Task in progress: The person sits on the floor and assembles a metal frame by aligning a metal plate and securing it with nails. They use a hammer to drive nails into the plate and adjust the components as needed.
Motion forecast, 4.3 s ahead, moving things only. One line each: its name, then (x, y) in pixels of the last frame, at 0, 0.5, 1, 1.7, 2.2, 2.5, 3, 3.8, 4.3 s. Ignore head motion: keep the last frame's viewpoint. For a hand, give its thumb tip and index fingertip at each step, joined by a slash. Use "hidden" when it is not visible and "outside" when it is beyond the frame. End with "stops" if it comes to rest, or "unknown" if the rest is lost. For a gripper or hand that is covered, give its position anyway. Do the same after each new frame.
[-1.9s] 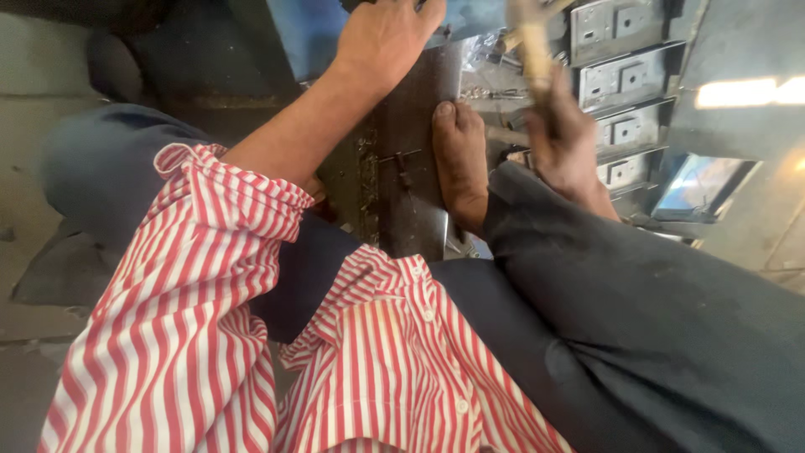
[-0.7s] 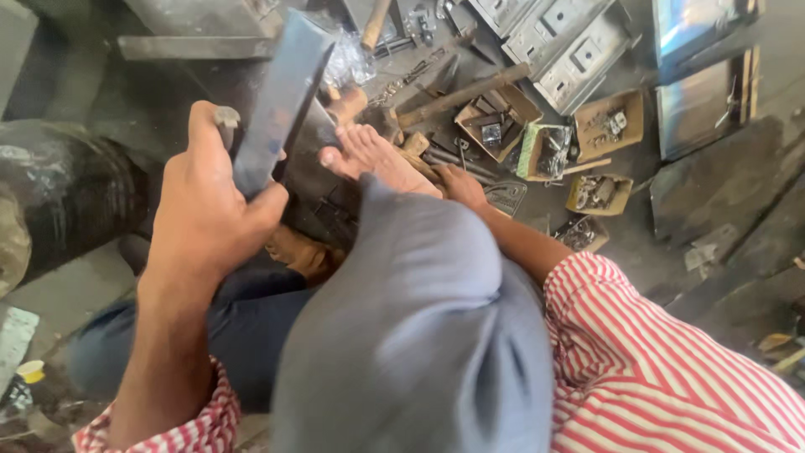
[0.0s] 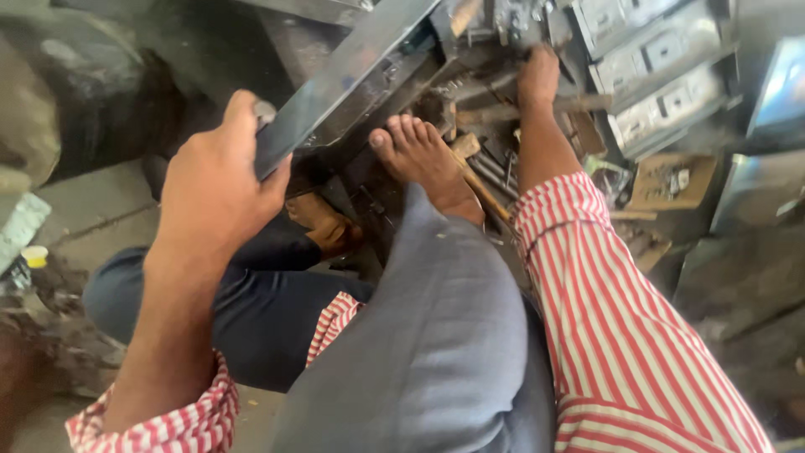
sheet metal frame with cutout: (356, 76) (338, 53) (368, 90) (368, 100) (396, 99) (408, 128) (413, 141) (425, 167) (425, 139)
small metal latch plate: (263, 113) (261, 75) hidden hidden hidden (316, 133) (335, 163) hidden hidden
left hand: (293, 152)/(265, 115) (277, 124)/(249, 75) (290, 133)/(274, 86) (299, 132)/(293, 97) (304, 143)/(303, 106) (292, 167)/(297, 135) (333, 204)/(313, 160) (371, 215)/(372, 209) (401, 187)/(398, 182)
right hand: (526, 60)/(525, 53) (522, 57)/(524, 48) (372, 160)/(365, 153) (345, 153)/(351, 149) (365, 190)/(344, 179) (530, 70)/(525, 63) (534, 62)/(541, 35) outside outside

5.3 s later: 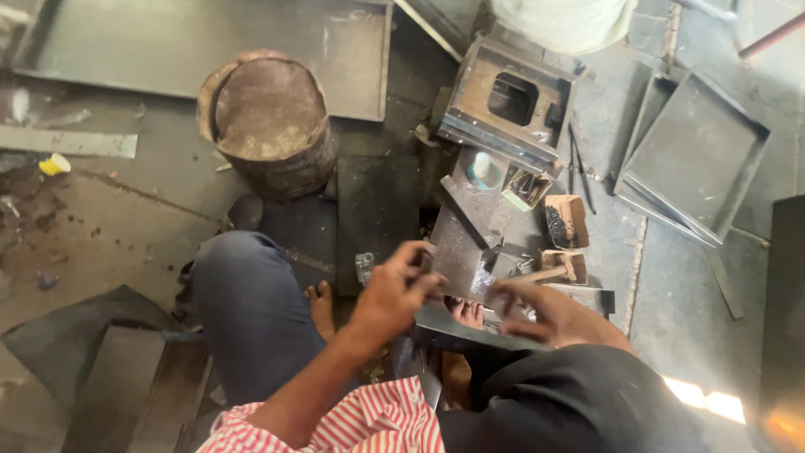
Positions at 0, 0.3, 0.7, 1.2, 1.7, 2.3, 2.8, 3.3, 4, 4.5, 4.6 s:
sheet metal frame with cutout: (472, 333) (459, 318) (443, 260) (441, 263) (446, 265) (443, 262) (456, 272) (456, 269) (454, 270) (447, 269) (445, 269)
small metal latch plate: (424, 262) (369, 269) (418, 273) (422, 274) (426, 276) (431, 277) hidden hidden (439, 282) stops
left hand: (431, 278)/(433, 257) (378, 270)/(379, 254) (421, 278)/(419, 269) (428, 257)/(424, 245) (433, 260)/(433, 249) (428, 257)/(431, 247) (433, 257)/(430, 247) (423, 252)/(418, 249) (426, 253)/(421, 246) stops
right hand: (501, 328)/(492, 300) (494, 345)/(484, 307) (465, 303)/(469, 287) (463, 304)/(465, 288) (463, 305)/(464, 284) (462, 299)/(465, 279) (481, 213)/(488, 207) (496, 192)/(503, 198) (456, 247)/(450, 243) (443, 251)/(445, 247) (441, 253)/(443, 247)

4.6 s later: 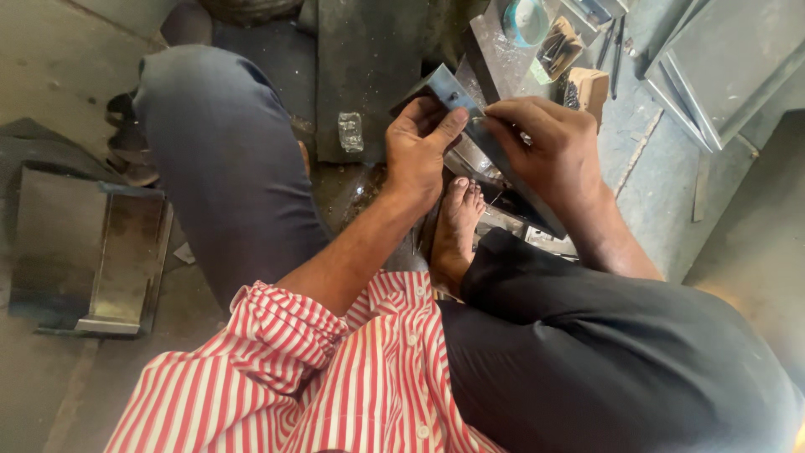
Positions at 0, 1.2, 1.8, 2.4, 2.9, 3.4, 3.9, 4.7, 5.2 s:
sheet metal frame with cutout: (484, 142) (481, 143) (489, 133) (488, 156) (487, 160) (501, 152) (494, 178) (497, 145) (482, 148)
small metal latch plate: (467, 155) (467, 156) (453, 144) (470, 145) (473, 153) (475, 154) hidden hidden hidden
steel nail: (481, 116) (487, 124) (506, 114) (482, 131) (481, 134) (487, 122) hidden hidden hidden
left hand: (461, 110)/(455, 101) (459, 112)/(456, 102) (441, 117)/(448, 117) (467, 111)/(468, 112) (470, 119)/(470, 119) (476, 124)/(478, 122) (451, 134)/(427, 91) (435, 112)/(421, 84) (426, 149)/(415, 111)
right hand: (490, 120)/(496, 111) (502, 129)/(505, 126) (522, 119)/(529, 117) (501, 138)/(498, 128) (500, 141)/(495, 131) (499, 136)/(501, 123) unknown

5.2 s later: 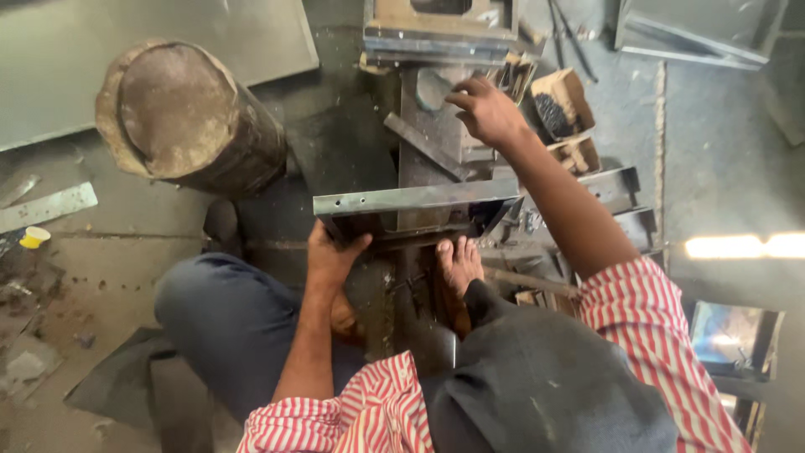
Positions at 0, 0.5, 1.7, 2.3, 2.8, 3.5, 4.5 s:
sheet metal frame with cutout: (418, 208) (436, 196) (441, 195) (461, 189) (459, 185) (466, 178) (476, 179)
T-handle tap wrench: (410, 287) hidden (459, 227) (450, 221) (465, 220) (462, 233) (470, 238)
left hand: (369, 231)/(348, 207) (392, 220)/(370, 193) (431, 211)/(428, 173) (446, 213)/(439, 173) (447, 213)/(445, 168) (449, 215)/(444, 165) (450, 225)/(452, 176)
right hand: (462, 111)/(455, 99) (467, 251)/(462, 252) (446, 239)/(445, 216) (460, 218)/(454, 214) (479, 213)/(484, 192) (452, 243)/(478, 217) (462, 251)/(479, 228)

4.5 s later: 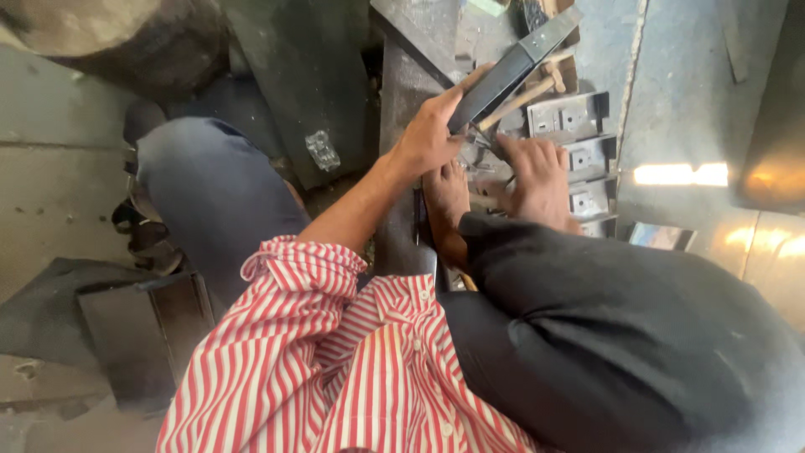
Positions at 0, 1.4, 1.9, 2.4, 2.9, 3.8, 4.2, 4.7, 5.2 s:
sheet metal frame with cutout: (516, 69) (505, 78) (507, 79) (510, 80) (502, 79) (508, 85) (503, 89) (511, 83) (504, 83)
T-handle tap wrench: (498, 148) (499, 156) (498, 149) (504, 156) (496, 153) (496, 154) (505, 164) stops
right hand: (498, 166)/(512, 137) (506, 164)/(538, 115) (505, 170)/(510, 135) (526, 170)/(522, 134) (517, 174)/(520, 140) (513, 175)/(522, 152) (526, 188)/(522, 154) (522, 182)/(531, 146) (510, 186)/(519, 154)

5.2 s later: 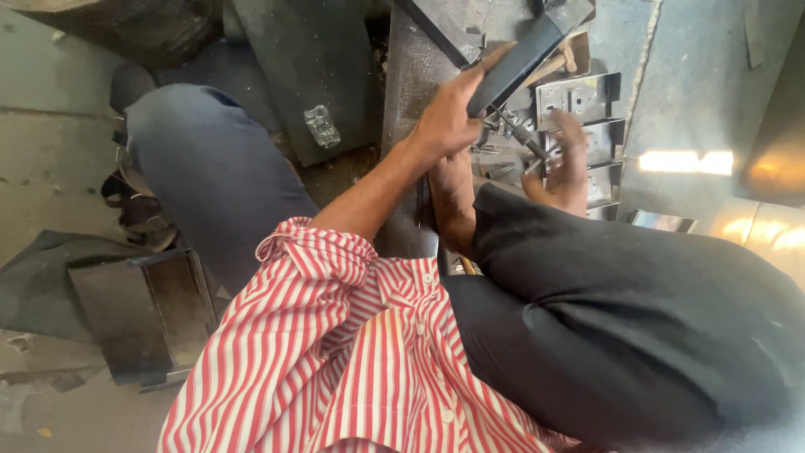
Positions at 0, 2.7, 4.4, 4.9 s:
steel nail: hidden (335, 46) (388, 9) (427, 71)
T-handle tap wrench: (525, 137) (411, 205) stops
left hand: (481, 115)/(510, 40) (384, 32)/(381, 29) (389, 48)/(383, 30) (422, 97)/(417, 75)

